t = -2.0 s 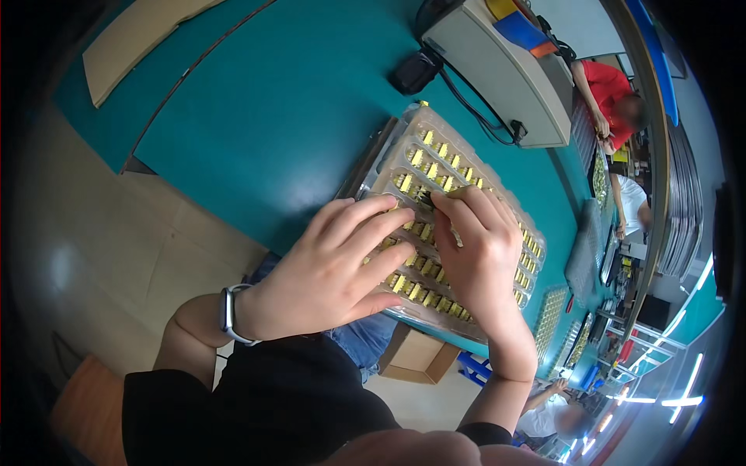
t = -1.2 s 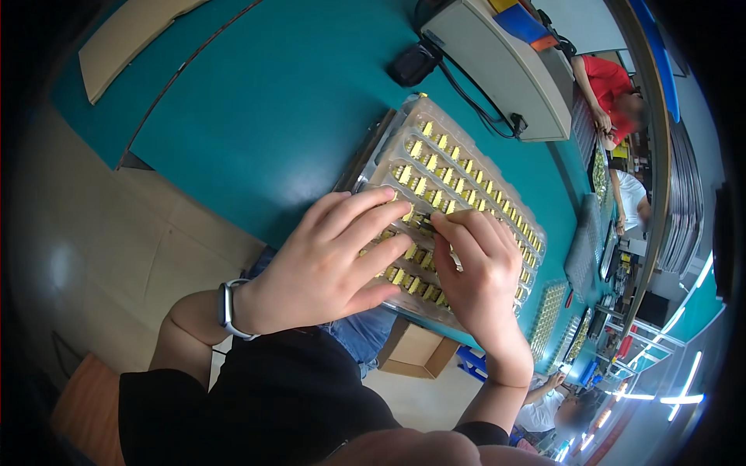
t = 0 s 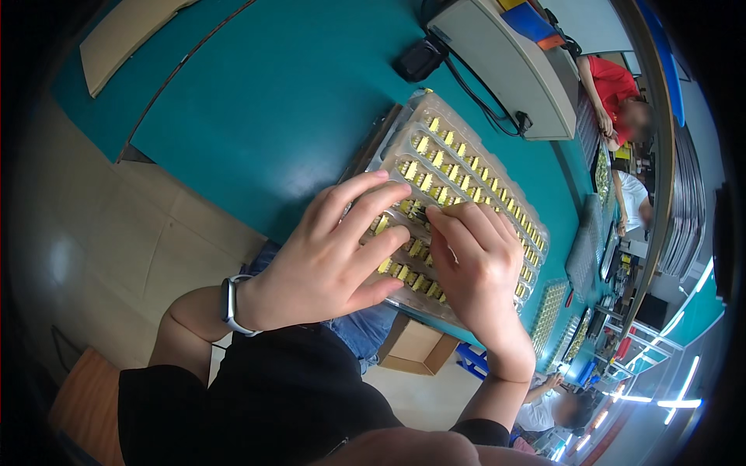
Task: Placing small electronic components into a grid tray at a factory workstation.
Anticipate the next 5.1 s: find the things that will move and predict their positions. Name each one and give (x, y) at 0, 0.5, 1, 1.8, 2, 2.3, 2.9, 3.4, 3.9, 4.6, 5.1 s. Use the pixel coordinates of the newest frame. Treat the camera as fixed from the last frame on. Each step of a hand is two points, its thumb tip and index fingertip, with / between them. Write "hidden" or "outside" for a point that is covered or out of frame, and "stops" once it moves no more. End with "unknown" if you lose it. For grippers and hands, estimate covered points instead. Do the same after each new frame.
black snips with yellow handle: (424, 214) (426, 238) (412, 242) (421, 246) (420, 246) (421, 252) (405, 273) (396, 268) (395, 269) (389, 264) (383, 262)
left hand: (392, 283)/(395, 239) (388, 275)/(388, 227) (389, 276)/(392, 224) (388, 274)/(397, 230) (388, 273)/(395, 229) (384, 266)/(393, 228) (363, 246)/(381, 226) (360, 247)/(373, 213) unknown
right hand: (440, 232)/(435, 215) (440, 258)/(436, 230) (429, 257)/(423, 239) (438, 265)/(432, 245) (435, 271)/(433, 242) (436, 273)/(432, 253) (424, 296)/(420, 266) (419, 293)/(412, 260) (417, 298)/(410, 263) (412, 287)/(403, 260) (407, 288)/(398, 255)

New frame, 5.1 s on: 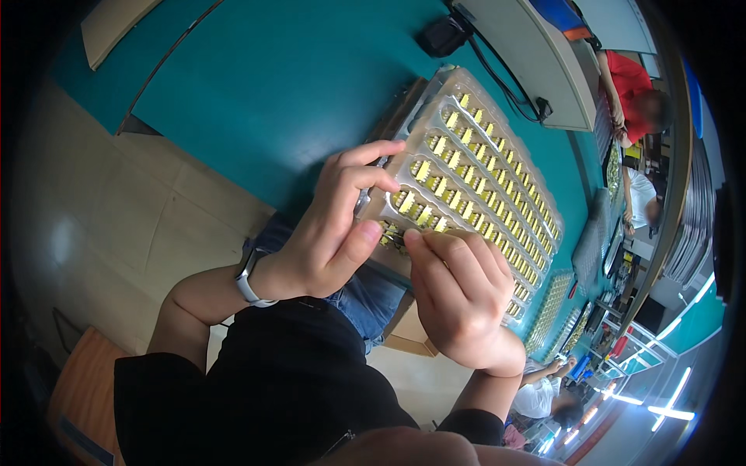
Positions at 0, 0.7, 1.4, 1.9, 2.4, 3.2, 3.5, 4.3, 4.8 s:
black snips with yellow handle: (402, 240) (400, 242) (420, 209) (419, 213) (428, 215) (445, 189) (449, 193) (441, 182) (438, 180)
right hand: (425, 268)/(419, 234) (422, 278)/(417, 236) (441, 231)/(433, 206) (440, 235)/(434, 211) (448, 244)/(445, 210) (458, 208)/(457, 182) (459, 207)/(460, 182) (457, 206)/(456, 175) (453, 207)/(451, 174)

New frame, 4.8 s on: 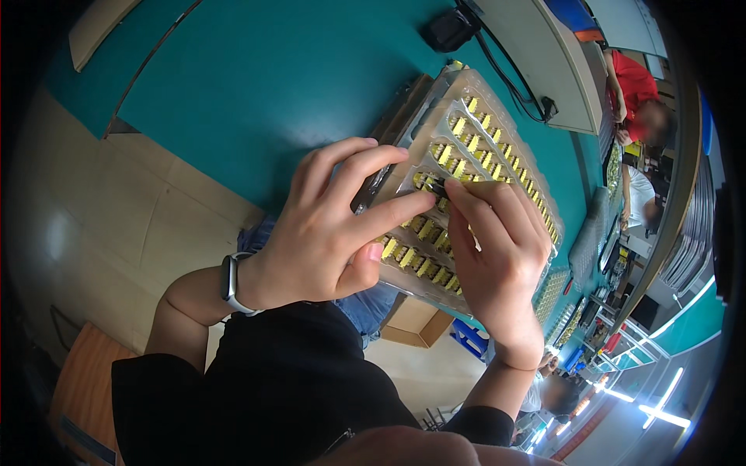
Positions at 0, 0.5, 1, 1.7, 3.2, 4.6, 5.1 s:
black snips with yellow handle: (442, 190) (440, 194) (428, 191) (421, 187) (447, 195) (475, 176) (474, 182)
right hand: (456, 217)/(457, 185) (455, 222)/(457, 188) (447, 219)/(445, 194) (428, 221)/(434, 190) (455, 216)/(455, 187) (462, 188)/(468, 153) (468, 192)/(469, 167)

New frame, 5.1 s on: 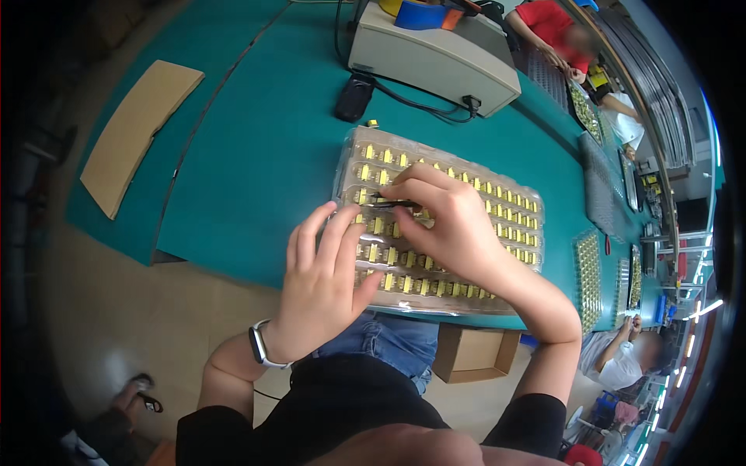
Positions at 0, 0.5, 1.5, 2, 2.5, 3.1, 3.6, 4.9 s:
black snips with yellow handle: (401, 204) (401, 195) (386, 194) (375, 193) (375, 199) (396, 180) (388, 176) (375, 174)
right hand: (403, 214)/(390, 196) (403, 205)/(396, 188) (402, 206)/(392, 193) (391, 207)/(384, 196) (390, 213)/(382, 199) (407, 188)/(400, 174) (402, 186)/(393, 173) (394, 188)/(383, 174)

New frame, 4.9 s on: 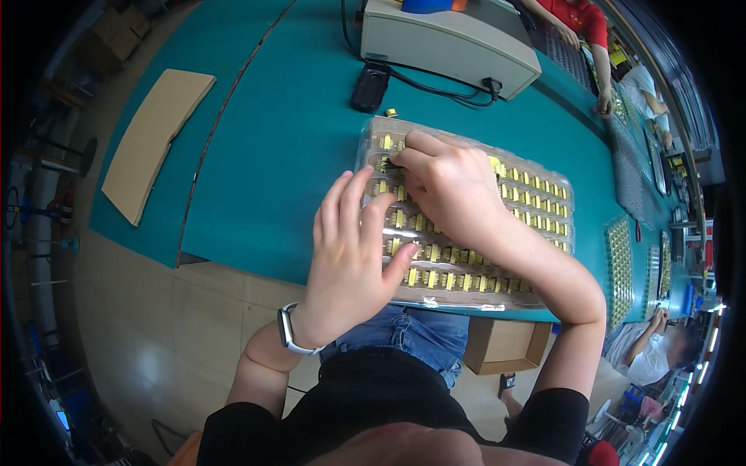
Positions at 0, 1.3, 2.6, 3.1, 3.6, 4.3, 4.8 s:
black snips with yellow handle: (394, 164) (402, 142) (399, 140) (475, 168) (538, 231) (522, 229) (519, 226)
right hand: (415, 178)/(402, 165) (417, 148)/(409, 139) (416, 143)/(406, 137) (470, 173)/(468, 163) (536, 235)/(536, 221) (524, 236)/(526, 221) (521, 236)/(525, 219)

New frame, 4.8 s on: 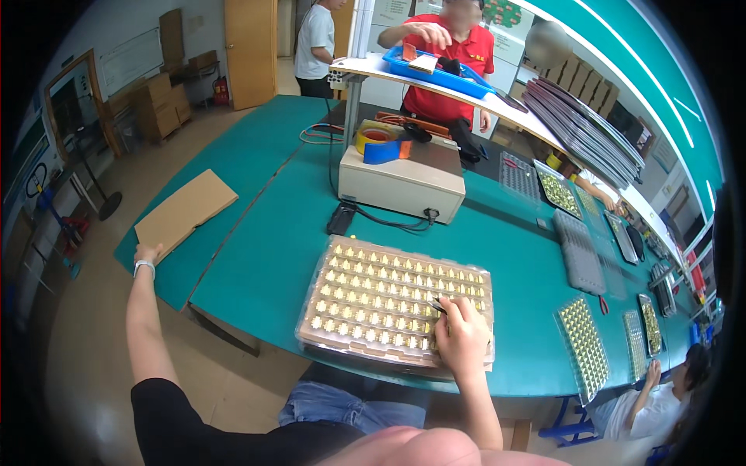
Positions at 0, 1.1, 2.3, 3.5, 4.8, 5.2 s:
black snips with yellow handle: (441, 309) (442, 308) (494, 361) (469, 374) hidden (492, 336)
brown cardboard sheet: (186, 213) (190, 212) (408, 298) (399, 294) (416, 302) (418, 302)
left hand: (161, 247)/(146, 245) (160, 236)/(160, 235) (298, 280)/(310, 260) (279, 283)/(292, 273) (373, 354)/(397, 311) (373, 352)/(396, 312)
right hand: (445, 317)/(444, 302) (448, 318)/(445, 301) (500, 321)/(496, 313) (478, 334)/(464, 342) (501, 346)/(494, 347) (488, 334)/(489, 337)

